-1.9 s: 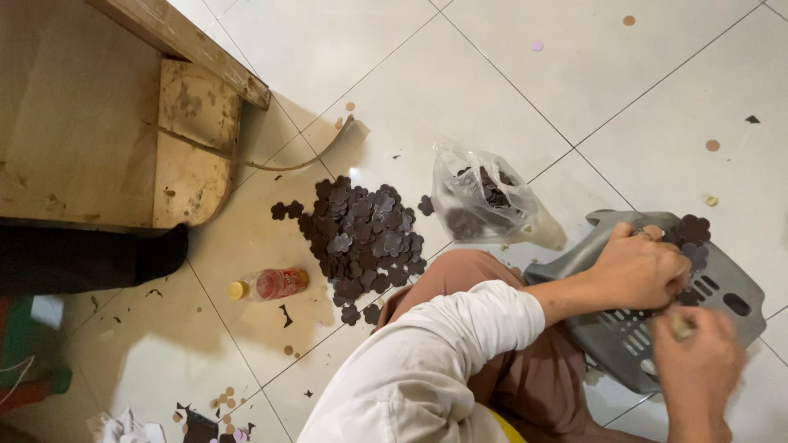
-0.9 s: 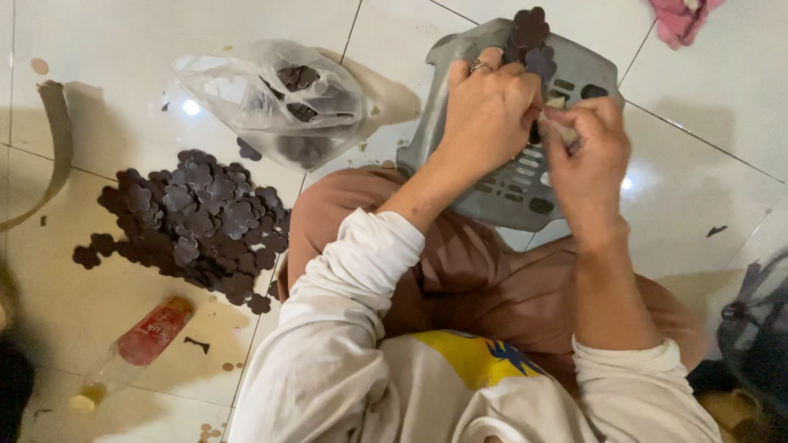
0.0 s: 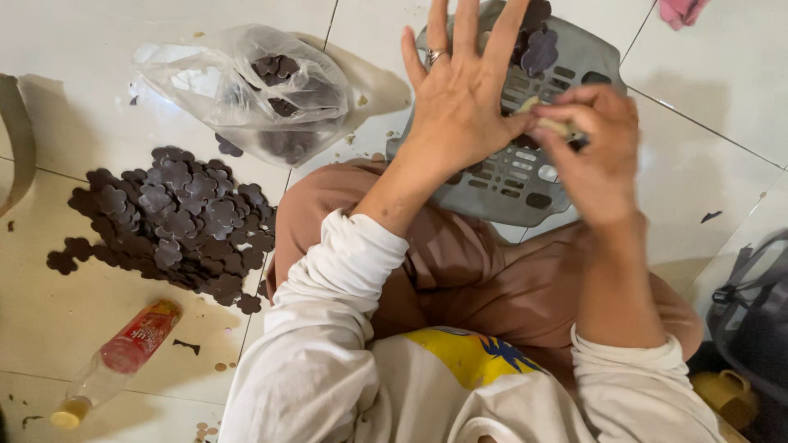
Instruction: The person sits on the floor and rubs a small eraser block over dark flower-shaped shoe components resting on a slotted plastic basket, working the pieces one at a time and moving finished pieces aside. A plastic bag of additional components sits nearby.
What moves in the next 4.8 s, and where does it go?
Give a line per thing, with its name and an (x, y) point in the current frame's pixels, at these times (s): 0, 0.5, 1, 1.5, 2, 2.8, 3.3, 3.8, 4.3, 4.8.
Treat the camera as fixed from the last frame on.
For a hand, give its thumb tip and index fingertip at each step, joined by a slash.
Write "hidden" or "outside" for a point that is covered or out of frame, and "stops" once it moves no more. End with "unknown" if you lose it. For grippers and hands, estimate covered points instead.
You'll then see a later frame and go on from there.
pale yellow eraser block: (550, 122) (563, 109) (551, 117) (547, 111) (545, 111) (551, 104) (552, 102) (557, 102) (621, 100) (541, 130)
dark flower-shaped piece: (526, 135) (532, 131) (529, 135) (532, 135) (533, 136) (534, 134) (534, 133) (535, 131) (534, 127) (515, 124)
left hand: (529, 108)/outside (512, 124)/outside (511, 124)/(517, 4) (512, 123)/(520, 3) (511, 123)/(522, 5) (512, 126)/(522, 9) (513, 127)/(522, 7) (514, 126)/(524, 6) (522, 115)/(519, 2) (516, 112)/(532, 6)
right hand: (536, 135)/(543, 118) (547, 103)/(561, 106) (533, 120)/(549, 118) (545, 112)/(555, 116) (534, 113)/(555, 119) (543, 100)/(563, 109) (545, 99)/(567, 107) (556, 96)/(573, 104) (638, 95)/(656, 91) (523, 144)/(536, 120)

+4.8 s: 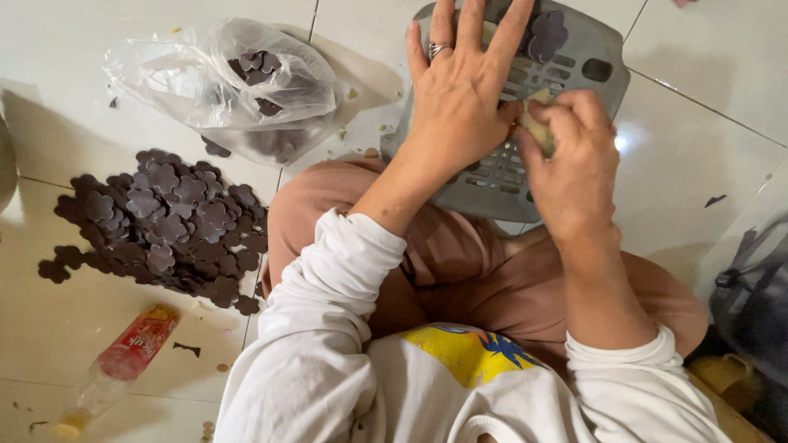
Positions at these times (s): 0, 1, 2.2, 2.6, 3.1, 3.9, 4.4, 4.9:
pale yellow eraser block: (538, 123) (540, 124) (615, 127) (595, 112) (592, 109) (595, 110) (595, 79) (592, 120)
dark flower-shaped piece: (511, 117) (509, 114) (527, 120) (531, 102) hidden hidden hidden hidden
left hand: (512, 104)/outside (508, 102)/outside (513, 102)/outside (544, 92)/(555, 70) (578, 115)/(583, 83) (581, 136)/(575, 108) (580, 104)/(580, 66) (573, 128)/(589, 103)
right hand: (520, 137)/(533, 113) (525, 139)/(540, 108) (613, 133)/(617, 110) (591, 114)/(611, 101) (584, 139)/(611, 74) (604, 107)/(629, 87) (603, 121)/(621, 96) (579, 149)/(619, 102)

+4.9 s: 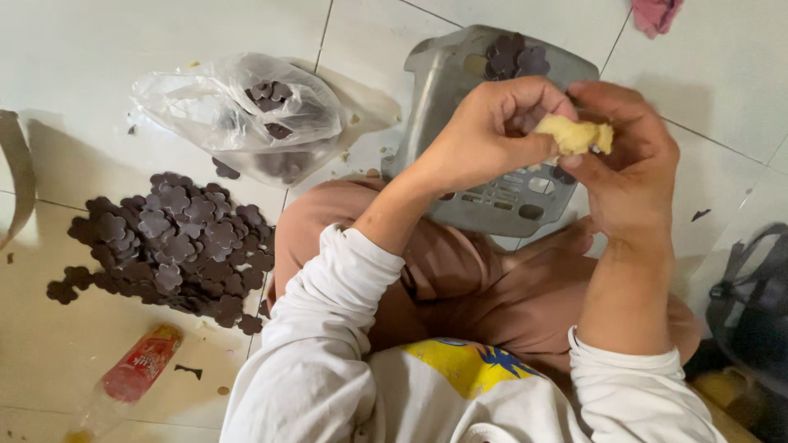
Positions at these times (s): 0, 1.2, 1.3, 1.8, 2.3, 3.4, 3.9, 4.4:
pale yellow eraser block: (574, 135) (586, 131) (591, 135) (560, 117) hidden (587, 115) (577, 112) (545, 151)
left hand: (557, 143)/(570, 120) (563, 126)/(578, 111) (571, 132)/(583, 118) (521, 102)/(528, 86) (496, 114)/(499, 112) (516, 143)/(522, 114) (513, 121)/(504, 115) (504, 115)/(500, 116)
right hand: (564, 161)/(597, 119) (583, 149)/(624, 114) (585, 150)/(600, 116) (556, 123)/(569, 104) (518, 155)/(509, 130) (589, 117)/(596, 101) (572, 113)/(587, 94) (543, 150)/(545, 134)

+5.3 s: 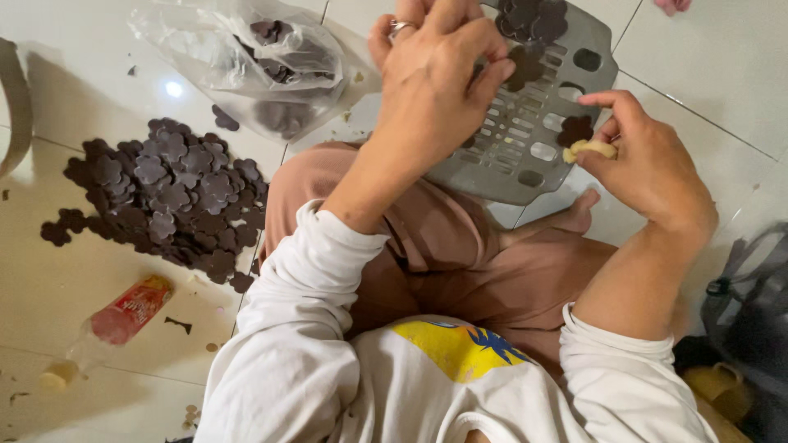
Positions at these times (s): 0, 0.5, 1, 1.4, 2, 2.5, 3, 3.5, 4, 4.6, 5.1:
pale yellow eraser block: (589, 150) (586, 148) (586, 141) (535, 124) (546, 95) (542, 96) (538, 97) (534, 98) (522, 132) (538, 124) (534, 98)
dark flower-shaped piece: (523, 66) (542, 25) (542, 25) (542, 25) hidden hidden hidden hidden hidden hidden hidden
dark flower-shaped piece: (575, 130) (576, 134) (576, 126) (532, 103) (529, 94) (524, 95) (520, 96) (515, 97) (522, 96) (522, 96) (514, 98)
left hand: (503, 70)/(493, 60) (158, 179)/(147, 185) outside outside (514, 92)/(514, 88) (512, 70)/(515, 65) (510, 72)/(510, 63) (518, 85)/(508, 64) (510, 84)/(507, 67) stops
right hand: (583, 161)/(590, 112) (576, 156)/(596, 121) (586, 129)/(600, 116) (544, 113)/(551, 99) (539, 101)/(548, 84) (516, 117)/(517, 95) (513, 122)/(511, 119) (540, 96)/(545, 83) (532, 132)/(534, 119) (529, 121)/(535, 113) (527, 103)/(531, 95)

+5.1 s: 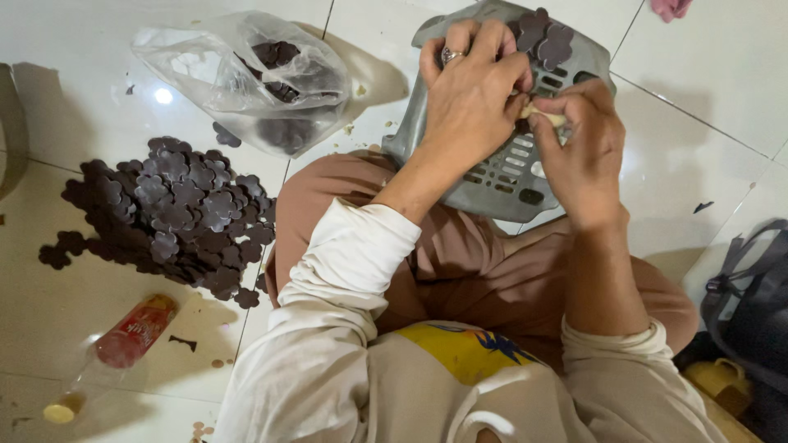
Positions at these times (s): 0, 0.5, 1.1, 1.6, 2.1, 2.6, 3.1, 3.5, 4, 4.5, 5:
pale yellow eraser block: (544, 114) (581, 114) (562, 120) (570, 118) (536, 94) (519, 126) (520, 107) (553, 119) (568, 103) (568, 88) (567, 63)
dark flower-shaped piece: (524, 116) (548, 89) (558, 44) stops
left hand: (520, 97)/(518, 92) (519, 95)/(527, 88) (532, 117)/(544, 81) (544, 102)/(534, 102) (516, 93)/(512, 90) (511, 91)/(508, 90) (508, 87)/(507, 85) (525, 75)/(513, 77) (549, 123)/(551, 99) (545, 97)/(533, 92) (505, 107)/(558, 64)
right hand: (536, 119)/(541, 111) (578, 115)/(588, 103) (559, 127)/(570, 117) (563, 120)/(572, 116) (546, 99)/(551, 90) (523, 137)/(522, 127) (523, 120)/(526, 112) (556, 126)/(559, 108) (562, 120)/(574, 79) (564, 96)/(585, 88) (545, 100)/(572, 69)

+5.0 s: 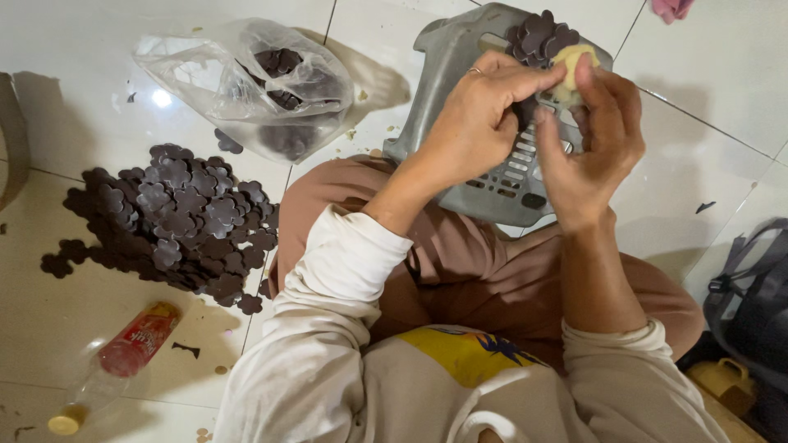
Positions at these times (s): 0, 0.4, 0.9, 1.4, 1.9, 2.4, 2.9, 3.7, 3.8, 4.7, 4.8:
pale yellow eraser block: (573, 70) (561, 87) (534, 98) (513, 103) (531, 117) (548, 102) (559, 102) (720, 175) (742, 185) (755, 194) (753, 202)
dark flower-shaped piece: (523, 111) (518, 113) (512, 115) (514, 120) (516, 124) (528, 121) (534, 117) (536, 142) (534, 144) (483, 162) (483, 162)
left hand: (510, 113)/(563, 70) (547, 101)/(556, 69) (509, 91)/(511, 73) (492, 99)/(504, 95) (504, 109)/(510, 94) (515, 119)/(505, 96) (516, 114)/(512, 99) (519, 144)/(533, 128) (519, 153)/(532, 140) outside (121, 430)/(47, 409)
right hand: (550, 107)/(578, 76) (569, 95)/(575, 80) (532, 105)/(538, 93) (508, 122)/(508, 111) (531, 121)/(535, 111) (550, 106)/(555, 93) (551, 108)/(560, 101) (725, 182)/(716, 192) (756, 182)/(745, 197) (780, 193)/(781, 160) (776, 196)/(785, 165)

